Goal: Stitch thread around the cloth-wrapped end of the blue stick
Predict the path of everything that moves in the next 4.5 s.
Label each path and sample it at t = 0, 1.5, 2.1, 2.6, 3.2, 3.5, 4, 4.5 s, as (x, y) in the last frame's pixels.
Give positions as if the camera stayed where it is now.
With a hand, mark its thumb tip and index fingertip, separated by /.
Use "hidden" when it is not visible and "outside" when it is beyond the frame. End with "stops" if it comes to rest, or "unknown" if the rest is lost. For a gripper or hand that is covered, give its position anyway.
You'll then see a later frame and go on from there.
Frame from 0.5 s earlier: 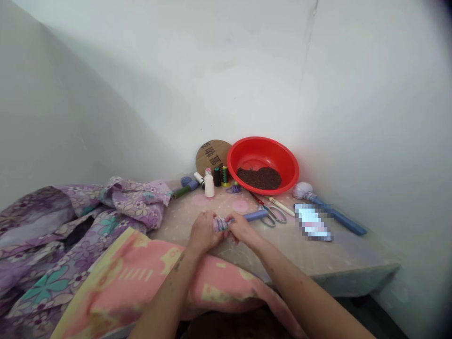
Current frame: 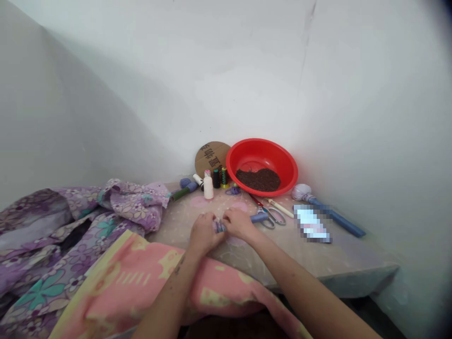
sewing needle with thread: hidden (247, 184) (225, 217) (262, 182) (226, 226) (228, 221) (231, 213) (237, 228)
right hand: (224, 219)/(225, 220) (249, 184)/(248, 185) (227, 214)/(228, 216) (266, 179)/(265, 180) (227, 226)/(228, 226) (227, 225)/(227, 227) (232, 211)/(234, 214) (237, 232)/(243, 236)

